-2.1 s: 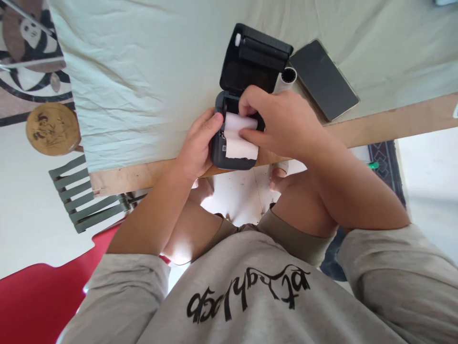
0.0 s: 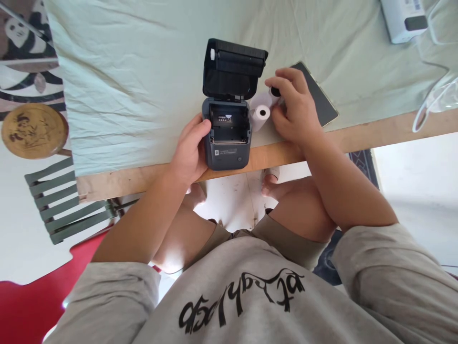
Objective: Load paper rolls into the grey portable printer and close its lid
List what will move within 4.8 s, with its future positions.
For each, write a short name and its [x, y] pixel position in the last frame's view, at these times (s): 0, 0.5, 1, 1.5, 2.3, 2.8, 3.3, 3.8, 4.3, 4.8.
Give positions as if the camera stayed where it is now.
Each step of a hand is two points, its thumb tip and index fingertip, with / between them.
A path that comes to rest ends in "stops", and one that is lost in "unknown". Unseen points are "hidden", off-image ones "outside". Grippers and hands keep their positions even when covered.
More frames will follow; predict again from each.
grey portable printer: [228, 134] [228, 136] [228, 136] [227, 137] [229, 137] [227, 134] [228, 134] [228, 132] [227, 129] [223, 123]
thin paper roll with wide core: [273, 94] [277, 92] [258, 103] [233, 116] [231, 138] hidden hidden hidden hidden hidden
left hand: [208, 117]/[220, 119] [209, 118]/[221, 119] [210, 117]/[222, 119] [219, 127]/[223, 120] [230, 145]/[220, 112] [222, 139]/[217, 114] [226, 138]/[223, 115] [219, 126]/[223, 113] [201, 113]/[219, 115] [189, 106]/[220, 108]
right hand: [274, 108]/[262, 85] [275, 106]/[276, 71] unknown

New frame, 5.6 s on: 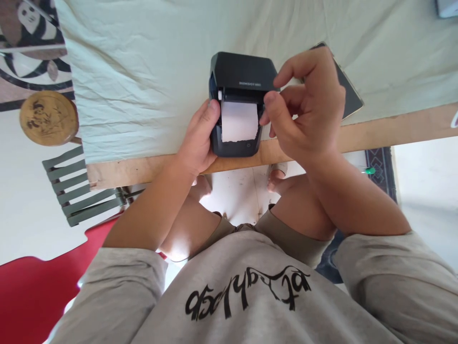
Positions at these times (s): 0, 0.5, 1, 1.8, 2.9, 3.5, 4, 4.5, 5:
thick paper roll with narrow core: [275, 99] [275, 99] [275, 99] [275, 99] [271, 109] [268, 125] [270, 122] [282, 115] [269, 96]
thin paper roll with wide core: [240, 118] [240, 120] [261, 90] [303, 71] [292, 75] stops
left hand: [211, 97]/[234, 100] [224, 103]/[238, 105] [217, 98]/[235, 107] [203, 88]/[232, 97] [200, 90]/[233, 95] [203, 85]/[234, 97] [205, 87]/[234, 96] [205, 93]/[236, 95] [215, 96]/[238, 100]
right hand: [267, 99]/[279, 97] [246, 118]/[246, 114] [272, 109]/[267, 81] [287, 86]/[297, 72] [267, 124]/[256, 99] [268, 119]/[266, 118] [269, 115]/[262, 111] [271, 112]/[266, 102] [267, 115]/[260, 70]

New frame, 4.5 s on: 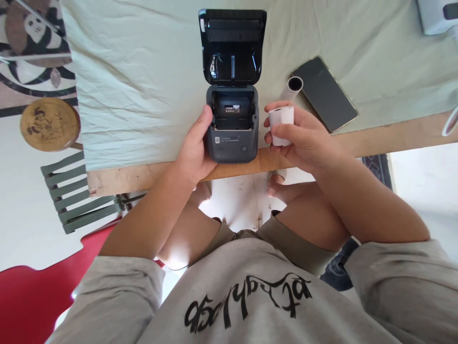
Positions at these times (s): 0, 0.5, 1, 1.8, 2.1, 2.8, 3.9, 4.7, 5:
grey portable printer: [233, 124] [236, 126] [237, 128] [234, 127] [236, 128] [238, 129] stops
thick paper roll with narrow core: [282, 126] [268, 111] [248, 115] [237, 124] [239, 126] [240, 130] hidden hidden hidden
left hand: [207, 104]/[237, 106] [216, 107]/[239, 110] [227, 116]/[236, 116] [231, 123]/[231, 116] [236, 134]/[230, 114] [241, 139]/[227, 102] [234, 132]/[227, 104] [237, 132]/[232, 106] [216, 109]/[232, 110]
right hand: [271, 122]/[266, 112] [267, 125]/[260, 85] [256, 126]/[248, 110] [243, 137]/[243, 143] [260, 121]/[258, 110] [255, 129]/[278, 49] [246, 140]/[249, 93] [246, 138]/[248, 87] [245, 134]/[245, 85]

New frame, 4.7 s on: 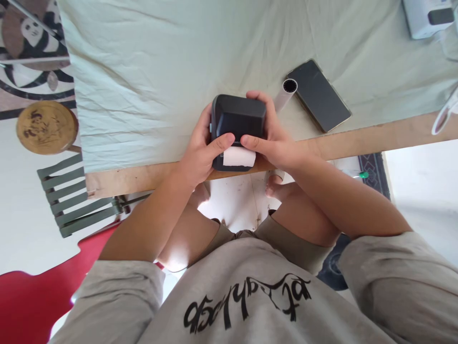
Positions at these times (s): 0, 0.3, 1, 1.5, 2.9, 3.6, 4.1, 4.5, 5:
grey portable printer: [237, 132] [237, 130] [235, 130] [239, 133] [225, 124] [226, 119] [227, 120] [227, 121] [230, 123]
thick paper roll with narrow core: hidden hidden hidden [241, 133] [313, 85] [290, 99] [296, 97] stops
thin paper roll with wide core: [285, 95] [285, 95] [285, 95] [285, 95] [285, 95] [285, 95] [285, 95] [261, 114] [322, 79]
left hand: [234, 133]/[229, 107] [213, 110]/[229, 111] [205, 108]/[225, 122] [215, 112]/[232, 116] [191, 99]/[224, 105] [192, 94]/[225, 101] [196, 96]/[228, 102] [196, 96]/[226, 103] [201, 99]/[222, 107]
right hand: [243, 138]/[244, 90] [242, 135]/[241, 87] [241, 143]/[244, 84] [265, 116]/[275, 83] [302, 89]/[303, 86] [273, 113]/[285, 99] [279, 117]/[285, 86] [274, 115]/[253, 118] [322, 89]/[306, 63]

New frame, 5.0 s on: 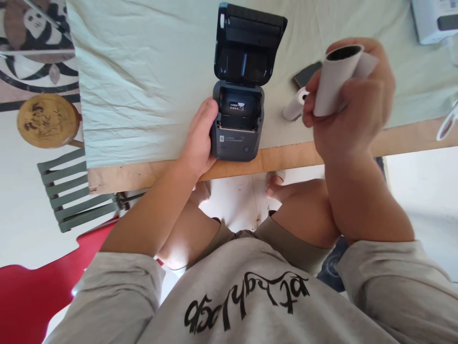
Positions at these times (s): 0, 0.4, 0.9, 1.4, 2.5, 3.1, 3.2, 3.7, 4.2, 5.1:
thin paper roll with wide core: [338, 79] [264, 114] [255, 115] [252, 119] hidden hidden hidden hidden hidden [246, 127]
left hand: [210, 96]/[230, 106] [225, 100]/[237, 100] [225, 104]/[239, 104] [226, 103]/[239, 103] [244, 148]/[226, 85] [240, 131]/[238, 110] [240, 132]/[239, 110] [218, 101]/[240, 106] [212, 103]/[228, 113] [224, 104]/[238, 114]
right hand: [333, 90]/[319, 63] [265, 126]/[252, 108] [256, 126]/[257, 128] [261, 126]/[260, 130] [262, 130]/[260, 126] [253, 142]/[249, 98] [252, 142]/[248, 100] [260, 132]/[255, 98] [254, 144]/[253, 101] [258, 118]/[248, 113]

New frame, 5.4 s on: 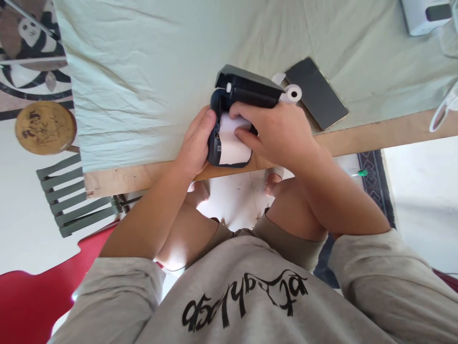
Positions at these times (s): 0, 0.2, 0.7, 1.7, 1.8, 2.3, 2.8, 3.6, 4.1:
grey portable printer: [232, 128] [233, 132] [223, 122] [221, 121] [221, 122] [221, 122] [222, 122] [222, 122] [227, 123]
thick paper roll with narrow core: [291, 96] [291, 96] [291, 96] [291, 96] [291, 96] [280, 94] [309, 80] [307, 81] [293, 79]
thin paper roll with wide core: [235, 132] [238, 134] [313, 78] [260, 123] stops
left hand: [209, 110]/[225, 117] [218, 113]/[229, 106] [192, 94]/[223, 103] [193, 94]/[223, 101] [192, 95]/[223, 102] [190, 95]/[221, 103] [190, 93]/[222, 102] [189, 91]/[224, 103] [204, 94]/[220, 100]
right hand: [241, 131]/[234, 120] [247, 140]/[236, 121] [299, 81]/[305, 85] [294, 102]/[293, 82] [290, 102]/[288, 76] [280, 108]/[273, 85] [312, 74]/[306, 71] [318, 76]/[307, 72] [280, 111]/[289, 37]

